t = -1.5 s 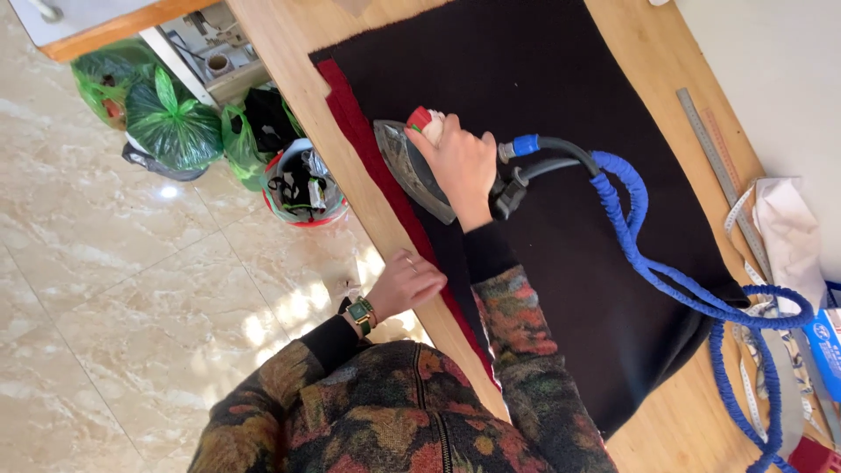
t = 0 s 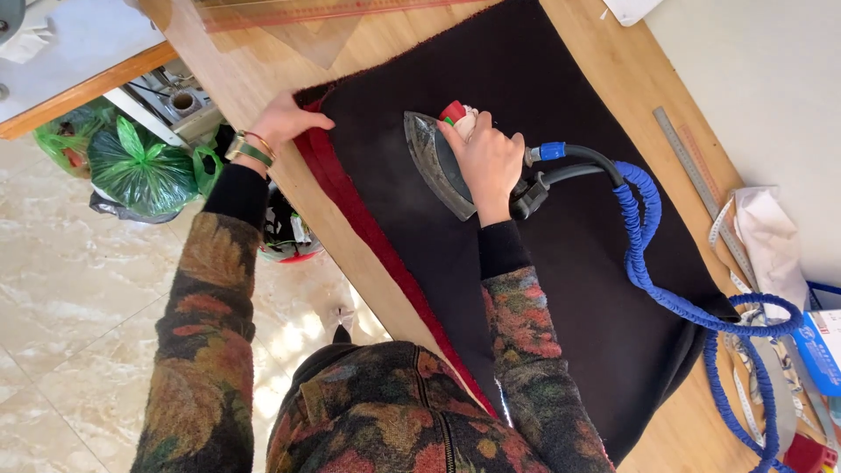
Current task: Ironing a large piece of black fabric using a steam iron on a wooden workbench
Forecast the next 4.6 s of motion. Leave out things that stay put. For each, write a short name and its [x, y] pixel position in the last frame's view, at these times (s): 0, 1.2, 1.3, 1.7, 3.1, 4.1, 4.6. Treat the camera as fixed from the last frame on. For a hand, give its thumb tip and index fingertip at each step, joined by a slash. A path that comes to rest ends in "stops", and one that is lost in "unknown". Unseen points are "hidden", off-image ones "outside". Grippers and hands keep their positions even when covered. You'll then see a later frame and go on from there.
steam iron with blue hose: [453, 164] [370, 159] [369, 159] [370, 156] [406, 155] [427, 123] [466, 104]
left hand: [343, 130]/[323, 101] [275, 148]/[269, 131] [275, 147]/[270, 131] [294, 196]/[271, 178] [398, 246]/[392, 217] [390, 244]/[391, 221] [389, 245]/[388, 224]
right hand: [437, 126]/[479, 134] [342, 122]/[387, 124] [341, 122]/[386, 124] [344, 115]/[390, 122] [380, 118]/[429, 124] [406, 71]/[449, 86] [453, 53]/[490, 58]

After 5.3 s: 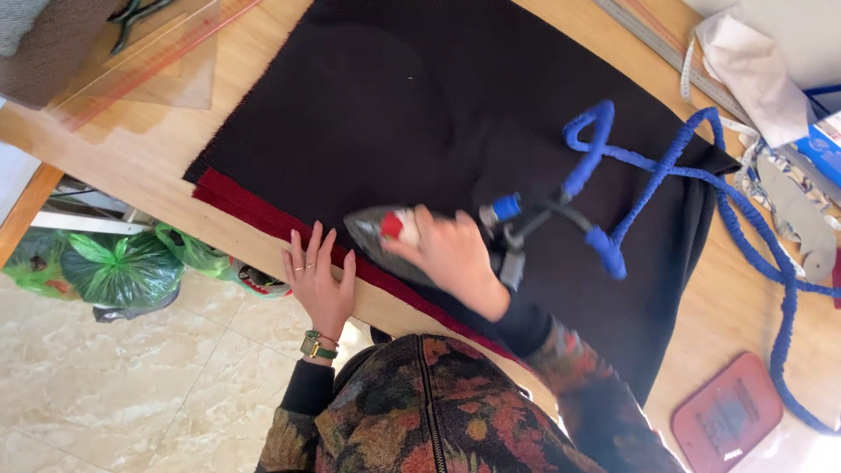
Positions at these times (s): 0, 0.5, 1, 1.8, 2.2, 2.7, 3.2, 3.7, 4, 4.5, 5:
steam iron with blue hose: [410, 247] [458, 206] [481, 102] [485, 248] [504, 179] [512, 142] [481, 221] [470, 246] [473, 245] [481, 253] [481, 253]
left hand: [351, 251]/[334, 231] [353, 252]/[337, 234] [348, 257]/[335, 239] [349, 252]/[333, 235] [346, 254]/[330, 239] [347, 250]/[332, 243] [397, 159]/[398, 132] [400, 109]/[391, 94] [417, 133]/[417, 97] [432, 95]/[434, 58] [431, 35]/[435, 2]
right hand: [385, 249]/[419, 229] [437, 199]/[476, 191] [466, 48]/[509, 59] [469, 240]/[509, 233] [493, 150]/[535, 151] [506, 98]/[545, 111] [474, 203]/[512, 212] [464, 240]/[502, 260] [469, 245]/[500, 253] [538, 90]/[544, 64] [534, 54]/[546, 27]

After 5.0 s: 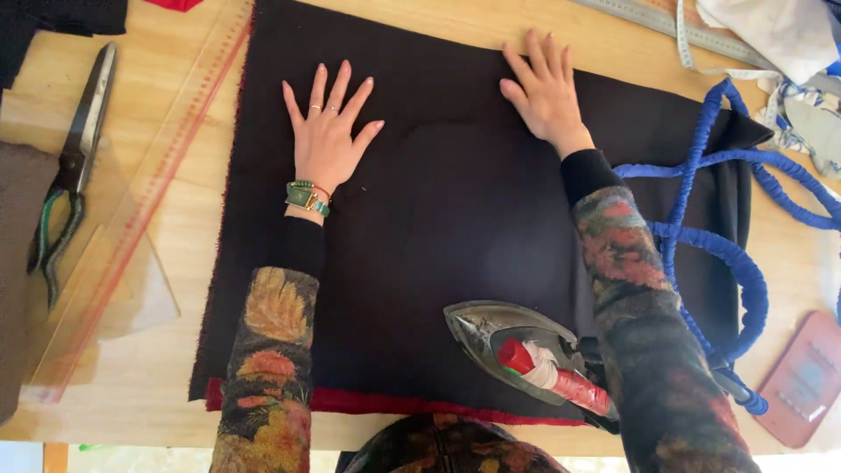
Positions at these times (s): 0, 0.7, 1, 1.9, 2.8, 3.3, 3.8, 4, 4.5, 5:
steam iron with blue hose: [522, 355] [522, 355] [522, 355] [488, 193] [415, 113] [413, 179] [402, 131] [402, 122] [409, 155] [413, 277]
left hand: [382, 120]/[372, 79] [356, 99]/[339, 62] [400, 216]/[384, 173] [332, 235]/[301, 201] [356, 279]/[325, 245] [348, 285]/[319, 254] [377, 303]/[346, 270] [378, 306]/[347, 274] [375, 346]/[353, 314] [373, 360]/[359, 328]
right hand: [502, 83]/[505, 44] [502, 91]/[519, 45] [518, 318]/[504, 270] [478, 163]/[507, 133] [374, 63]/[429, 58] [377, 149]/[428, 132] [364, 81]/[423, 73] [362, 65]/[418, 54] [372, 114]/[425, 100] [390, 276]/[438, 254]

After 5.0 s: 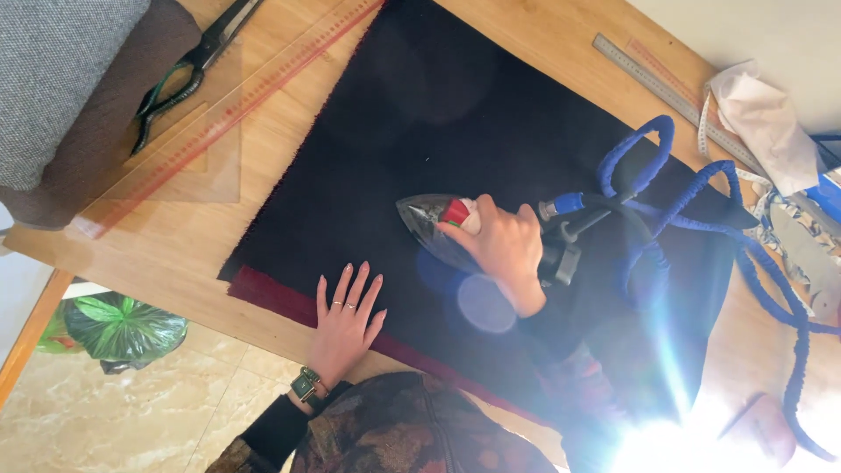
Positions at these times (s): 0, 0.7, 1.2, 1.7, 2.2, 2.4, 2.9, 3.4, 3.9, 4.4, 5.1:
steam iron with blue hose: [460, 233] [396, 135] [396, 134] [391, 186] [393, 211] [403, 161] [428, 94] [430, 97] [430, 116] [441, 79] [417, 89]
long clear ruler with red markings: [243, 100] [243, 100] [243, 100] [243, 100] [243, 100] [243, 100] [243, 100] [243, 100] [247, 100] [234, 115] [232, 111]
left hand: [385, 311]/[385, 276] [388, 314]/[379, 279] [385, 313]/[377, 301] [397, 320]/[387, 313] [395, 318]/[392, 303] [394, 317]/[391, 303] [391, 317]/[388, 305] [241, 196]/[218, 155] [223, 171]/[183, 154] [231, 187]/[174, 167] [229, 188]/[178, 168]
right hand: [438, 229]/[484, 223] [363, 88]/[416, 92] [366, 89]/[417, 93] [361, 167]/[407, 146] [366, 200]/[412, 174] [377, 135]/[427, 124] [403, 39]/[450, 52] [406, 47]/[454, 54] [408, 69]/[459, 79] [420, 21]/[467, 39] [388, 46]/[432, 45]

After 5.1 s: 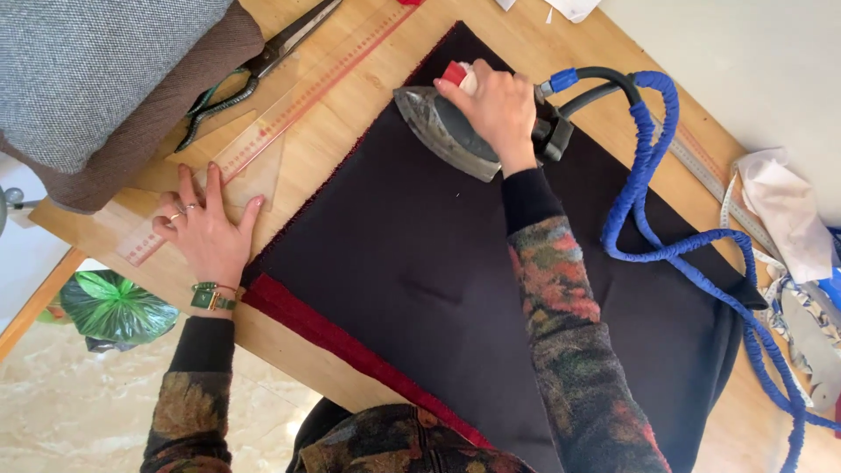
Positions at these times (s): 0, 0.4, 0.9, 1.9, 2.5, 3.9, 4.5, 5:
steam iron with blue hose: [457, 127] [446, 141] [453, 130] [414, 199] [398, 156] [440, 324] [448, 311] [491, 239]
long clear ruler with red markings: [276, 121] [263, 137] stops
left hand: [259, 195]/[213, 168] [305, 216]/[256, 177] [442, 354]/[449, 307] [440, 375]/[447, 330] [438, 375]/[443, 330] [426, 416]/[420, 394] [430, 412]/[421, 395] [434, 408]/[411, 398]
right hand: [436, 83]/[478, 89] [425, 94]/[476, 101] [432, 80]/[482, 85] [384, 200]/[424, 172] [360, 126]/[409, 102] [423, 323]/[461, 314] [427, 307]/[474, 303] [480, 208]/[530, 219]

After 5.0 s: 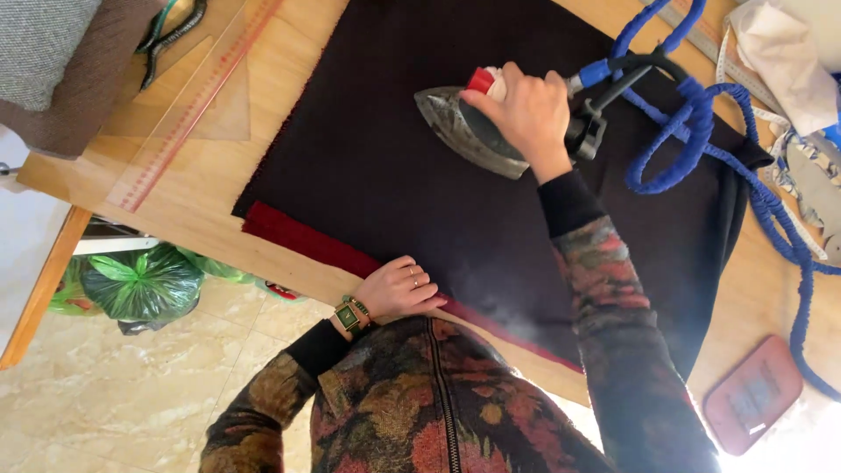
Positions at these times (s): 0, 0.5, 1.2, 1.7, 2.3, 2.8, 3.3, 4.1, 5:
steam iron with blue hose: [478, 127] [464, 219] [505, 143] [519, 60] [462, 97] [417, 38] [415, 33] [427, 119] [563, 305]
left hand: [447, 298]/[425, 293] [444, 299]/[428, 292] [445, 269]/[443, 227] [445, 267]/[439, 242] [444, 266]/[441, 244] [445, 268]/[443, 241] [444, 266]/[442, 239] [444, 282]/[441, 275] [415, 227]/[395, 199]
right hand: [462, 96]/[515, 97] [445, 222]/[490, 210] [487, 119]/[535, 123] outside/[554, 18] [439, 61]/[489, 60] outside outside [397, 106]/[442, 80] [568, 304]/[601, 284]

